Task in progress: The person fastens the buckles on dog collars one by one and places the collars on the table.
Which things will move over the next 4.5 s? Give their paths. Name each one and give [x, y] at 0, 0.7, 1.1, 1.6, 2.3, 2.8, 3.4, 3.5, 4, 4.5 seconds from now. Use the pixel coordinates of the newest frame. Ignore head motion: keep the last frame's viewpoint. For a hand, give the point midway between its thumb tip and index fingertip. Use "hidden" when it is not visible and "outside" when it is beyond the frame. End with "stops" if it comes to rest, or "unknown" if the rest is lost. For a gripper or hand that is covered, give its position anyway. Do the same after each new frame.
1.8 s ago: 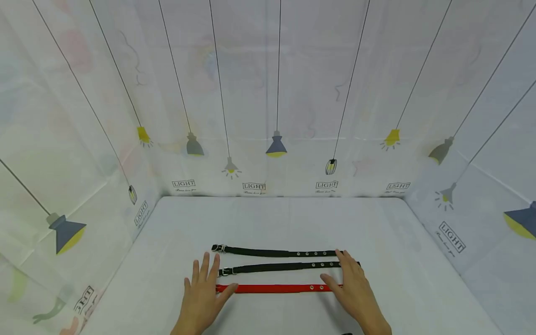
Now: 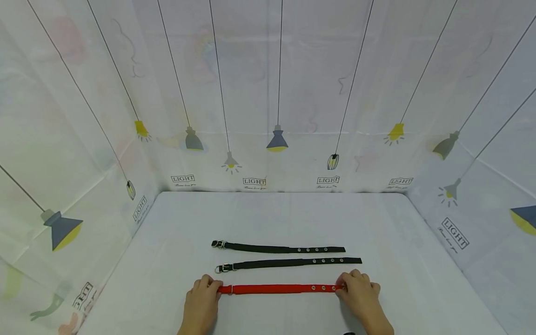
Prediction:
red dog collar: [281, 288] [284, 280] [285, 257] [277, 222] [291, 263] [289, 278] [288, 277] stops
left hand: [229, 287] [228, 280] [213, 248] [196, 220] [244, 212] [269, 220] [275, 224] stops
right hand: [342, 288] [353, 284] [356, 257] [355, 229] [341, 211] [306, 221] [294, 232] stops

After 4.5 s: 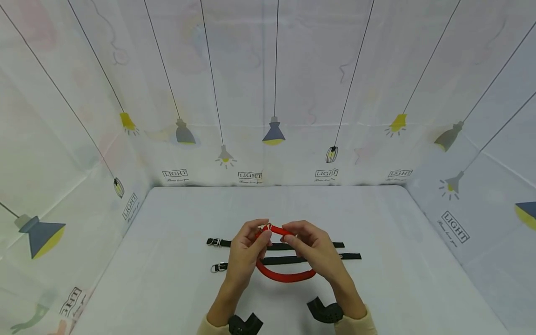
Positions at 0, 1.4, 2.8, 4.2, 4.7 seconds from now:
left hand: [276, 226] [280, 231] [265, 222] [284, 233] [279, 230]
right hand: [291, 232] [285, 237] [281, 238] [288, 232] [291, 230]

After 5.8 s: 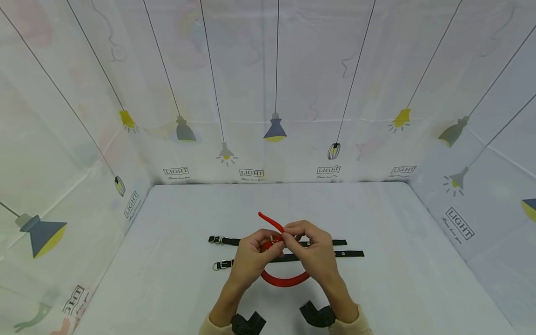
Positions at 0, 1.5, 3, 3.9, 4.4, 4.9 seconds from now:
left hand: [289, 239] [290, 235] [290, 237] [281, 231] stops

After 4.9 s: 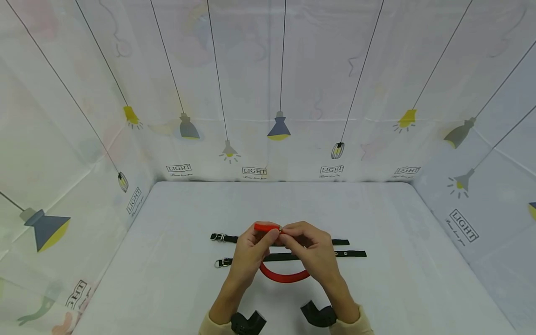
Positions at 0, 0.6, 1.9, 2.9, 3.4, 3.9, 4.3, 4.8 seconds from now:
red dog collar: [285, 278] [285, 278] [282, 276] [280, 273] [280, 273] [282, 274] [284, 268] [284, 269]
left hand: [283, 228] [278, 224] [280, 227] [278, 226] [273, 225] [275, 226] [281, 225] [282, 226]
right hand: [288, 234] [287, 233] [288, 230] [288, 229] [288, 229] [286, 230] [295, 226] [297, 224]

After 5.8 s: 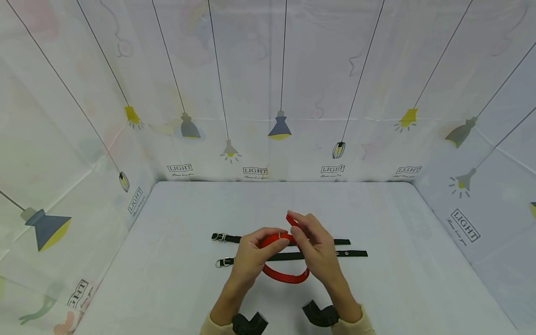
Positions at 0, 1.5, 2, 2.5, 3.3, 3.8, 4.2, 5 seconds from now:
red dog collar: [286, 278] [284, 285] [283, 281] [283, 278] [290, 277] [292, 286] [300, 303] [323, 330]
left hand: [292, 235] [291, 235] [286, 231] [284, 229] [284, 229] [284, 246] [293, 264] [313, 289]
right hand: [296, 223] [294, 236] [297, 231] [290, 233] [296, 227] [301, 244] [309, 260] [330, 282]

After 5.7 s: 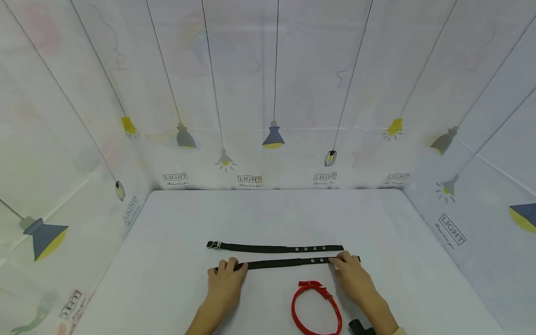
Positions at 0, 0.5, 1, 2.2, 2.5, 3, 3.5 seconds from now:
black dog collar: [283, 262] [285, 264] [285, 266] [281, 235] [283, 241] [284, 264] [282, 271]
left hand: [253, 269] [248, 266] [245, 268] [214, 238] [207, 230] [222, 224] [240, 218]
right hand: [338, 264] [340, 263] [342, 265] [353, 240] [360, 234] [343, 223] [318, 215]

